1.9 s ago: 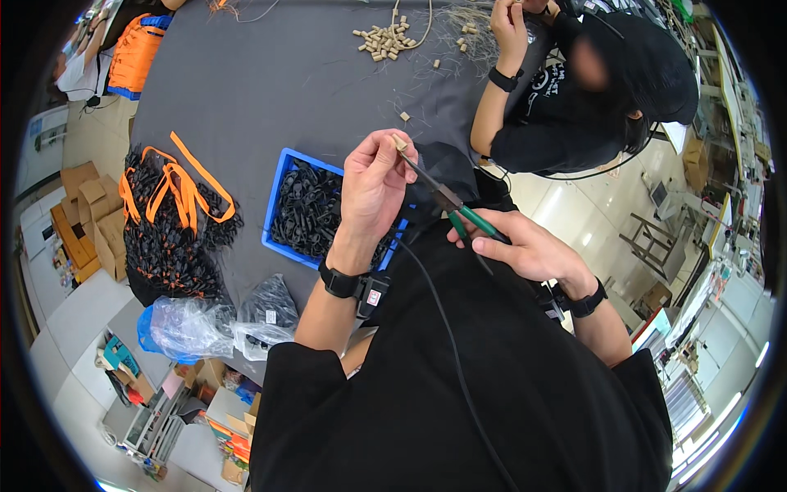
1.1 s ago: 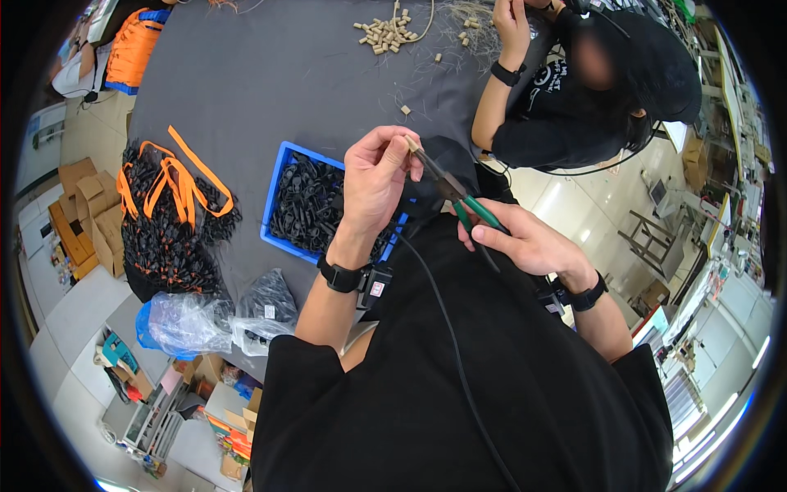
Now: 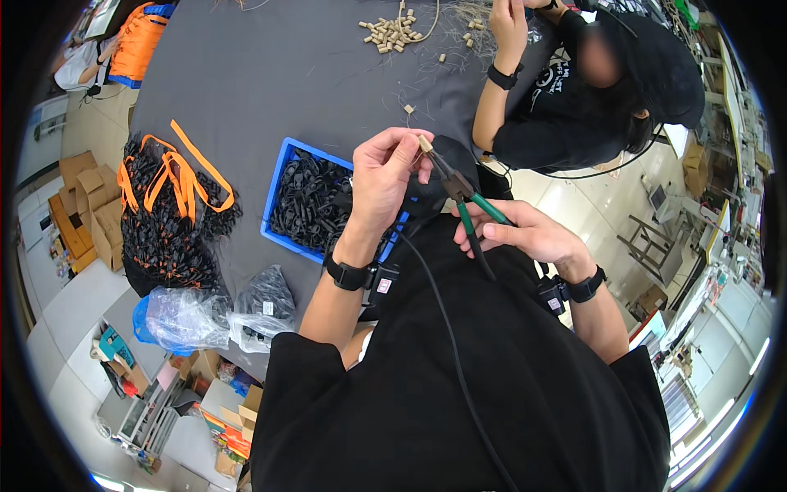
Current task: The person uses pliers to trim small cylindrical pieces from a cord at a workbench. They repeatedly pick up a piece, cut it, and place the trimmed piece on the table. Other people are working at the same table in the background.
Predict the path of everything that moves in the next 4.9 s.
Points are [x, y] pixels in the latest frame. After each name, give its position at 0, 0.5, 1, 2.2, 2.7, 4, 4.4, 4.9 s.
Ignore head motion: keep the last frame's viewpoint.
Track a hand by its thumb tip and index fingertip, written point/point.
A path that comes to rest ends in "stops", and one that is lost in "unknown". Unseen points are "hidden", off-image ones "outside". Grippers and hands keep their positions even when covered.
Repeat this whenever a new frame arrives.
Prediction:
green-handled pliers: [461, 192] [464, 192] [463, 191] [461, 197] [462, 191] [437, 189] [466, 191] [472, 206]
small beige cylindrical piece: [424, 144] [429, 144] [433, 147] [415, 156] [428, 150] [409, 155] hidden hidden
left hand: [410, 136]/[428, 137] [414, 136]/[434, 139] [421, 130]/[429, 143] [470, 66]/outside unknown
right hand: [481, 230]/[455, 216] [479, 233]/[456, 223] [475, 229]/[454, 220] [466, 224]/[465, 222] [466, 220]/[463, 215] [455, 221]/[436, 211] [479, 219]/[470, 205] [488, 228]/[481, 205]

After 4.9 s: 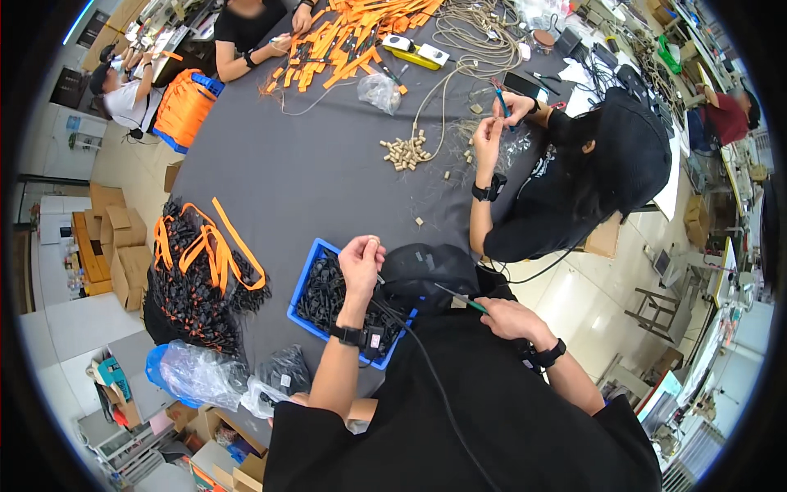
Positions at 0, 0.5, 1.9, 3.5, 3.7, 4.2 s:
green-handled pliers: [470, 301] [476, 302] [465, 303] [446, 295] stops
small beige cylindrical piece: [418, 221] [418, 221] hidden hidden hidden [380, 276]
left hand: [375, 237]/[381, 239] [415, 194]/[415, 200] [417, 224]/[420, 221] [379, 262]/[379, 251] [381, 262]/[382, 259] [384, 274]/[387, 267]
right hand: [483, 319]/[478, 301] [487, 322]/[484, 304] [477, 321]/[476, 304] [463, 318]/[454, 288] [468, 319]/[458, 289] [465, 323]/[452, 294]

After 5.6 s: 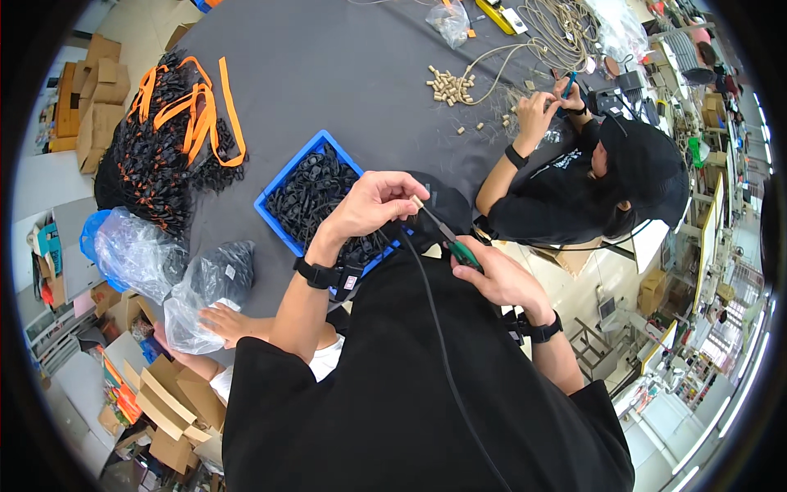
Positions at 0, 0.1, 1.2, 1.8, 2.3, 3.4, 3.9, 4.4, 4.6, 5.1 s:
green-handled pliers: [453, 239] [452, 239] [461, 221] [457, 235] [453, 238] [458, 238] [460, 232] stops
small beige cylindrical piece: [417, 202] [416, 200] hidden [405, 195] hidden [428, 198] [433, 187] [436, 188] [437, 190] [442, 182]
left hand: [414, 207]/[424, 199] [415, 207]/[424, 195] [423, 159]/[429, 163] [402, 196]/[401, 187] [401, 206]/[401, 201] [420, 212]/[425, 193] [440, 194]/[442, 190] [441, 195]/[441, 193] [441, 196]/[442, 194] [436, 175]/[441, 183]
right hand: [458, 272]/[452, 251] [453, 271]/[449, 257] [463, 257]/[449, 234] [467, 262]/[458, 230] [464, 263]/[458, 233] [464, 270]/[448, 253] [463, 264]/[445, 248] [461, 265]/[449, 255] [461, 266]/[449, 257] [464, 258]/[449, 253]

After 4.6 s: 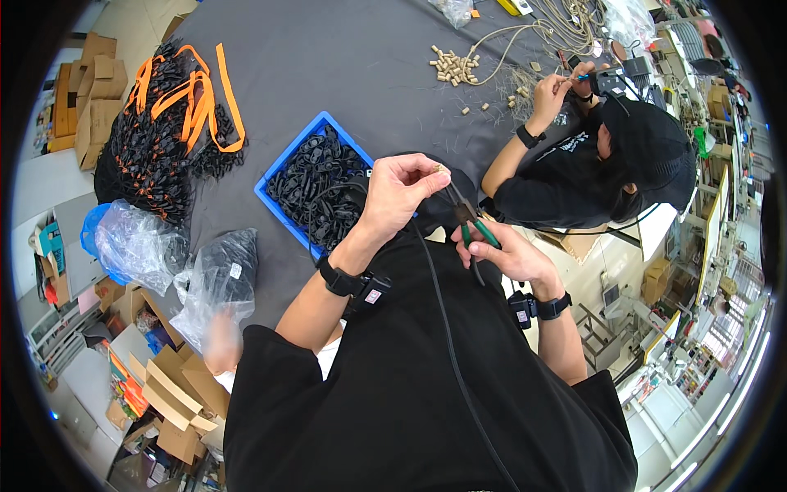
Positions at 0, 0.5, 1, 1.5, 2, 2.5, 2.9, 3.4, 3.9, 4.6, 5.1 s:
green-handled pliers: [467, 215] [469, 210] [469, 209] [470, 210] [471, 207] [481, 232] [478, 240] [481, 241] [474, 232] [474, 235] [449, 166]
small beige cylindrical piece: [443, 170] [448, 162] [451, 164] [450, 164] [436, 140] [427, 125] hidden hidden hidden [473, 119] [473, 119]
left hand: [447, 176]/[447, 174] [441, 155]/[446, 163] [449, 163]/[452, 165] [436, 153]/[451, 163] [432, 143]/[438, 148] [424, 123]/[425, 131] [461, 136]/[456, 140] [427, 129]/[423, 128] [476, 118]/[474, 118] [441, 115]/[441, 109] [387, 154]/[389, 154]
right hand: [467, 249]/[455, 239] [470, 241]/[455, 236] [474, 240]/[454, 231] [473, 241]/[457, 235] [478, 242]/[463, 235] [485, 255]/[479, 249] [480, 263]/[478, 257] [483, 263]/[481, 255] [477, 254]/[474, 243] [475, 256]/[473, 246] [442, 198]/[446, 160]

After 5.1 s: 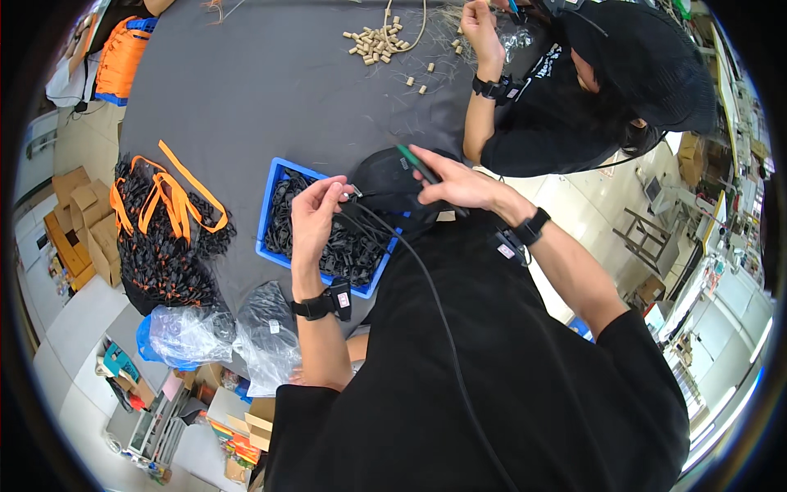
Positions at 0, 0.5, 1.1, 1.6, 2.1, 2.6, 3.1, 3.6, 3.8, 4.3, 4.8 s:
green-handled pliers: [412, 160] [332, 109] [290, 102] stops
bunch of beige cylindrical pieces: [378, 43] [378, 43] [378, 43] [396, 36] [383, 36] [362, 50] [388, 142] [400, 141] [404, 140] stops
left hand: [342, 182]/[347, 176] [338, 137]/[344, 136] [367, 79]/[333, 43] [413, 53]/[394, 6] [405, 41]/[399, 35] [377, 44]/[367, 50] [393, 125]/[385, 126] [409, 138]/[404, 131] [412, 126]/[409, 115] [387, 51]/[364, 42] [387, 54]/[376, 60]
right hand: [418, 198]/[410, 150] [383, 192]/[388, 144] [458, 203]/[458, 190] [508, 261]/[510, 253] [499, 243]/[500, 233] [477, 210]/[474, 197] [375, 117]/[364, 128] [384, 106]/[372, 113] [390, 108]/[374, 110] [416, 114]/[400, 116] [412, 118]/[396, 121]

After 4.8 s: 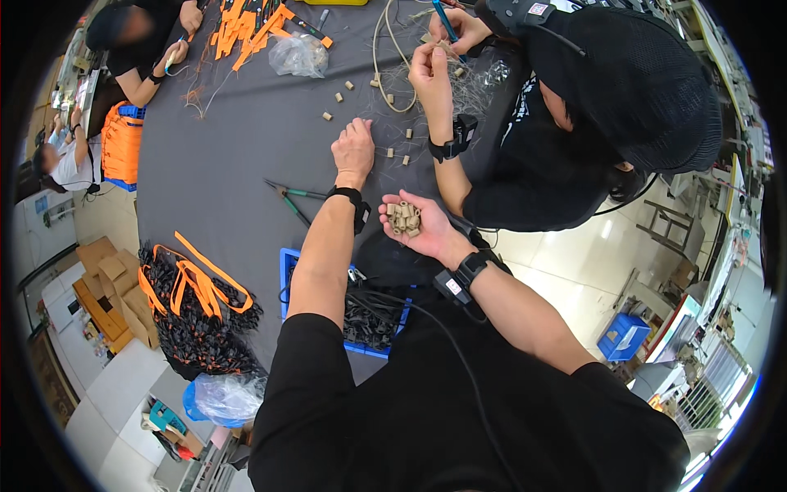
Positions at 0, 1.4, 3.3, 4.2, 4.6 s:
left hand: [369, 121]/[360, 129] [355, 146]/[340, 146] [360, 97]/[355, 90] [386, 72]/[384, 65] [376, 113]/[375, 106]
right hand: [403, 190]/[387, 197] [396, 175]/[379, 182] [413, 187]/[398, 194] [408, 196]/[391, 204] [404, 190]/[388, 198]

